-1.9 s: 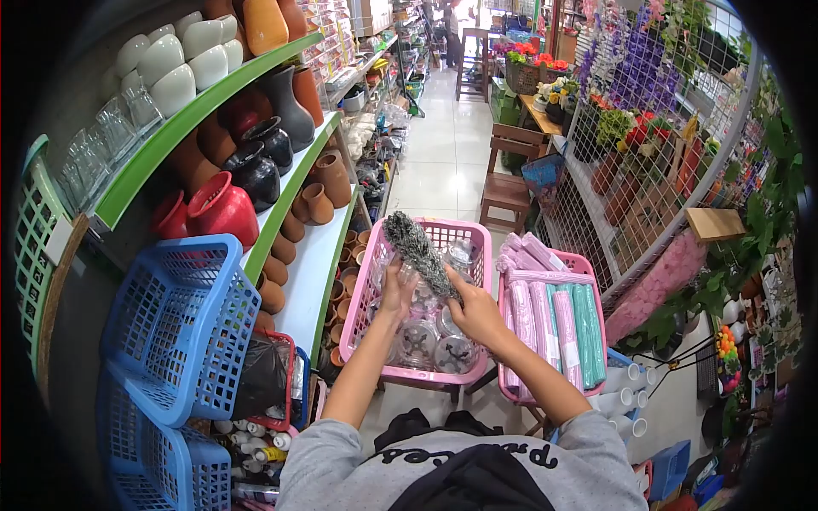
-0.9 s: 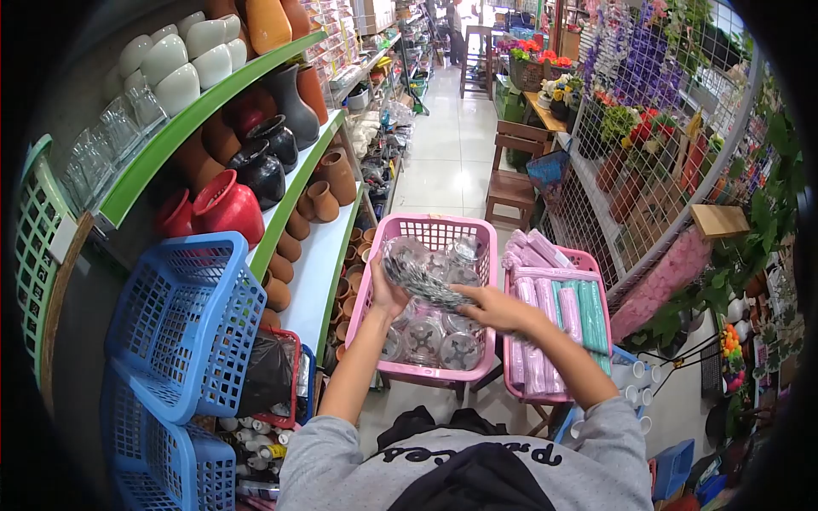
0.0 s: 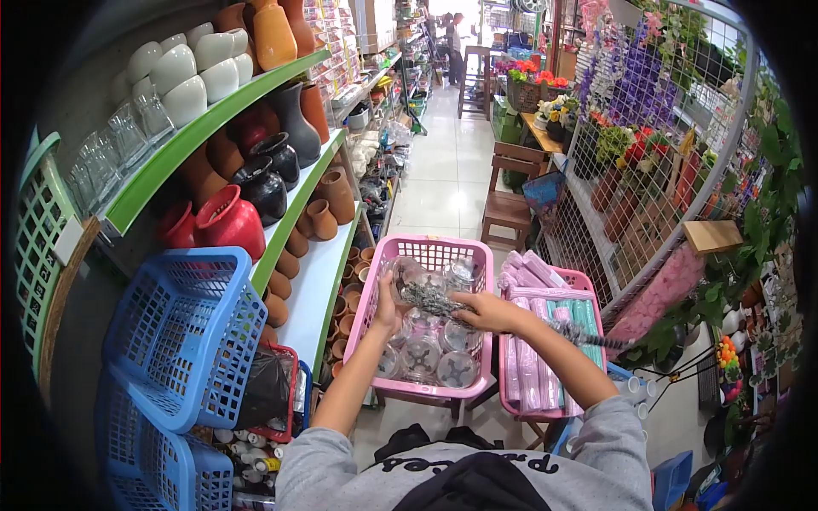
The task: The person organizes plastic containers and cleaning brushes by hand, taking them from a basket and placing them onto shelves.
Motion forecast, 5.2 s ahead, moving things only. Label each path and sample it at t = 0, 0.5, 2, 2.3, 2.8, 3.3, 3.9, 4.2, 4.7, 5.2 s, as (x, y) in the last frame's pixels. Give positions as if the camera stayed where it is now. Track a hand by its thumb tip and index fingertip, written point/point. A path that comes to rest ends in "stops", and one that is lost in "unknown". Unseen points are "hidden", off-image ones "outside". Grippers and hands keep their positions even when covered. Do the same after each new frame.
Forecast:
grey fluffy duster: (501, 317) (499, 305) (484, 290) (482, 307) (512, 298) (528, 314) (517, 320) (512, 314) (506, 305) (508, 304)
clear round plastic container: (409, 281) (417, 286) (435, 272) (441, 271) (448, 291) (475, 322) (468, 325) stops
left hand: (388, 270)/(413, 263) (398, 277)/(419, 267) (415, 274)/(440, 270) (428, 283)/(428, 275) (433, 298)/(433, 286) (461, 315)/(471, 313) (478, 349)/(453, 305) (472, 351)/(451, 304) (474, 338)/(453, 299) (473, 343)/(455, 295)
right hand: (453, 312)/(447, 294) (460, 302)/(452, 287) (457, 278)/(458, 263) (457, 299)/(449, 276) (497, 283)/(496, 262) (516, 300)/(518, 280) (502, 308)/(503, 291) (496, 302)/(496, 286) (488, 292)/(488, 276) (491, 291)/(492, 274)

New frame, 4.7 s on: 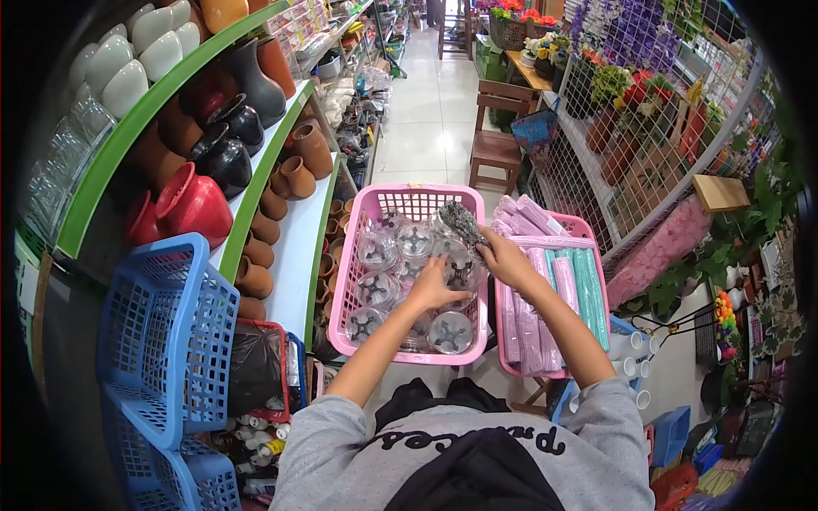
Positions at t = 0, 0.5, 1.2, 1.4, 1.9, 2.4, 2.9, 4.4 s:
grey fluffy duster: (501, 261) (504, 260) (497, 248) (501, 248) (492, 247) (475, 251) (463, 268) (474, 267)
clear round plastic container: (414, 240) (414, 240) (410, 224) (412, 222) (408, 219) (386, 236) (374, 248) (364, 257)
left hand: (468, 297)/(442, 253) (467, 303)/(443, 249) (413, 262)/(416, 224) (417, 260)/(415, 218) (420, 252)/(398, 209) (404, 254)/(377, 214) (419, 261)/(392, 219) (410, 258)/(371, 216)
right hand: (481, 246)/(480, 228) (484, 246)/(484, 225) (462, 230)/(460, 211) (468, 231)/(466, 212) (458, 228)/(457, 210) (438, 237)/(436, 216) (423, 255)/(411, 234) (445, 265)/(420, 236)

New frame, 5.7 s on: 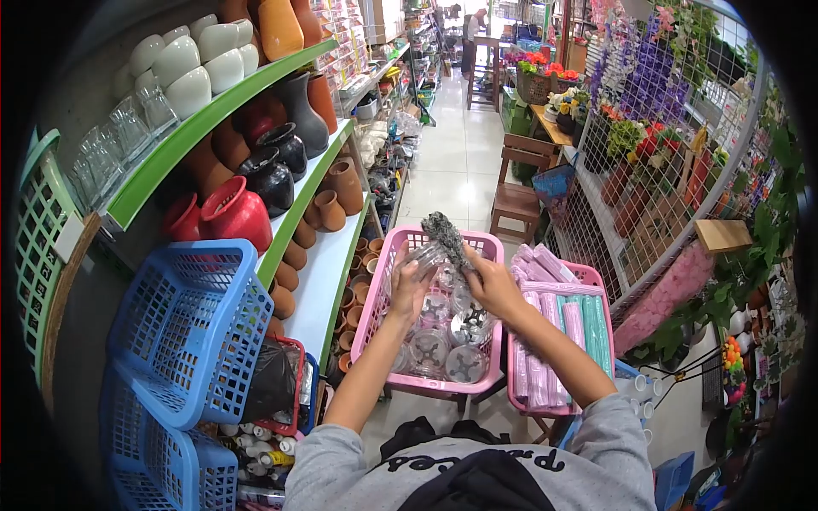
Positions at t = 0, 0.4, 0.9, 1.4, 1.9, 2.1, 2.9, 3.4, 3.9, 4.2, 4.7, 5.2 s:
grey fluffy duster: (486, 287) (488, 288) (486, 295) (481, 292) (477, 291) (473, 292) (493, 295) (492, 304) (495, 309) (488, 301) (499, 306) (511, 310)
clear round plastic container: (423, 261) (427, 260) (422, 262) (418, 267) (409, 270) (414, 268) (413, 258) (421, 263) (411, 267) stops
left hand: (413, 259)/(410, 242) (411, 253)/(424, 245) (395, 251)/(417, 246) (398, 259)/(418, 248) (383, 254)/(415, 250) (396, 254)/(422, 253) (386, 252)/(422, 239) (396, 250)/(433, 246) (386, 254)/(421, 249) (391, 257)/(425, 253) (385, 257)/(422, 249) (389, 261)/(423, 256)
right hand: (468, 274)/(464, 246) (472, 276)/(468, 244) (463, 276)/(460, 247) (459, 275)/(455, 242) (453, 277)/(450, 244) (454, 285)/(445, 254) (467, 272)/(462, 250) (457, 287)/(448, 261) (455, 303)/(437, 283) (454, 292)/(440, 264) (460, 295)/(445, 270) (475, 298)/(462, 271)

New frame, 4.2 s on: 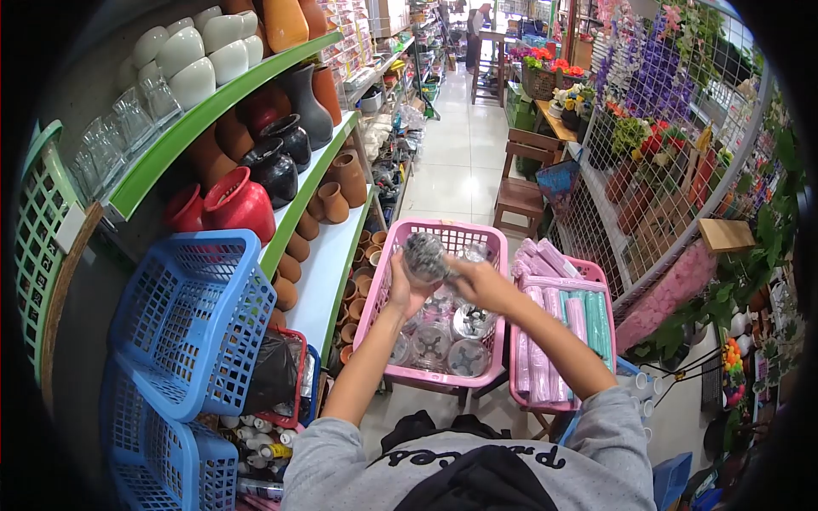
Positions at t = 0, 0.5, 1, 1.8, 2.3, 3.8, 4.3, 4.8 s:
grey fluffy duster: (492, 294) (504, 299) (516, 304) (573, 333) stops
clear round plastic container: (473, 321) (473, 321) (473, 321) (473, 321) (473, 321) (485, 296) (465, 392) outside
clear round plastic container: (423, 259) (418, 259) (418, 263) (489, 262) (484, 276) (428, 317) (401, 422) outside
left hand: (396, 249)/(430, 245) (389, 248)/(427, 241) (393, 253)/(428, 248) (493, 268)/(481, 244) (497, 298)/(476, 251) (449, 341)/(407, 295) (429, 444)/(371, 401) outside
right hand: (458, 284)/(445, 256) (464, 287)/(449, 262) (479, 291)/(466, 263) (549, 315)/(546, 287) (500, 270)/(504, 253) (483, 323)/(496, 258) (470, 424)/(467, 347) outside

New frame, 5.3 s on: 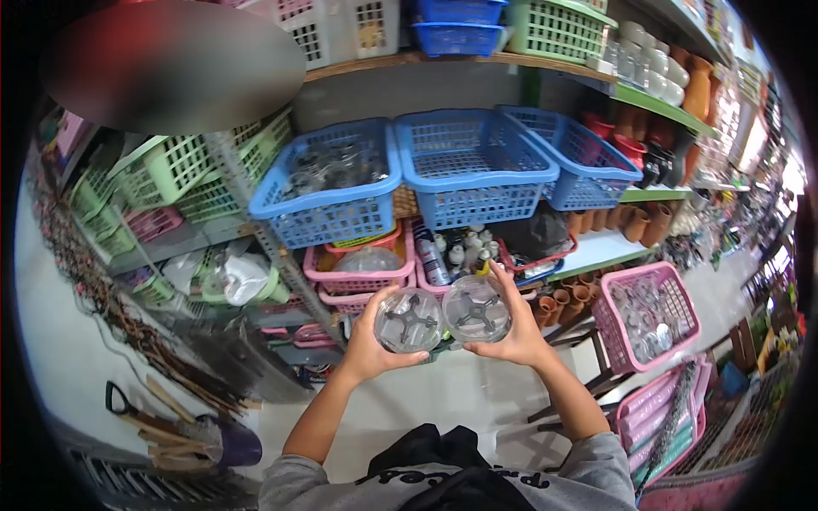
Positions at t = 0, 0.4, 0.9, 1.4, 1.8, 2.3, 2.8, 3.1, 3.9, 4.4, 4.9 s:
clear round plastic container: (477, 309) (385, 271) (320, 149) (349, 132) (355, 146) (354, 146) (348, 141) (348, 141) hidden hidden hidden
clear round plastic container: (409, 321) (331, 292) (293, 166) (317, 135) (322, 142) (322, 141) (319, 139) (329, 126) (365, 136) (350, 153) (358, 159)
left hand: (425, 353)/(398, 286) (351, 325)/(316, 261) (303, 189)/(289, 147) (322, 151)/(310, 123) (325, 159)/(314, 129) (324, 158)/(314, 127) (322, 157)/(311, 128) (334, 139)/(315, 111) unknown
right hand: (471, 345)/(493, 261) (396, 317)/(411, 224) (347, 181)/(364, 119) (371, 153)/(374, 121) (378, 164)/(378, 152) (383, 161)/(382, 158) (361, 136)/(368, 132) (340, 111)/(341, 124) (366, 123)/(373, 117) (367, 132)/(372, 123) (377, 137)/(378, 134)

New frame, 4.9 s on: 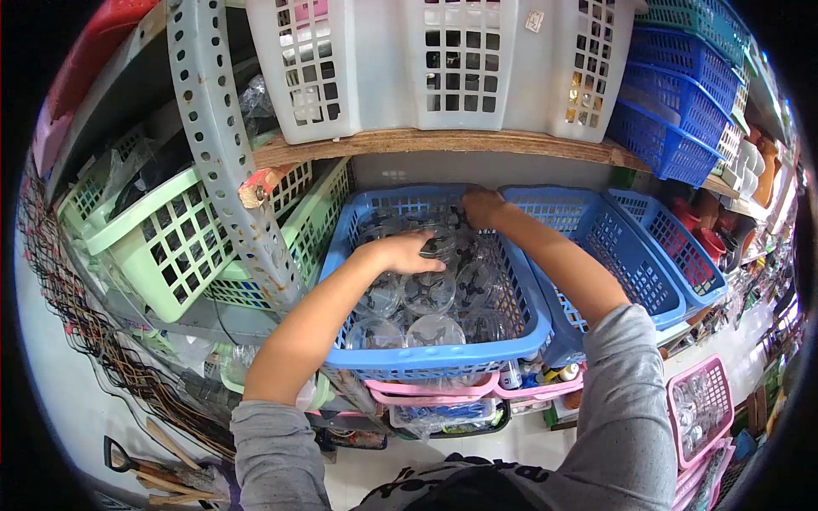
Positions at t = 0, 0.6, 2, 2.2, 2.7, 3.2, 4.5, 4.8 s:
right hand: (475, 217)/(475, 211) (469, 235)/(457, 206) outside outside outside outside (684, 420)/(684, 420) (698, 417)/(696, 417)

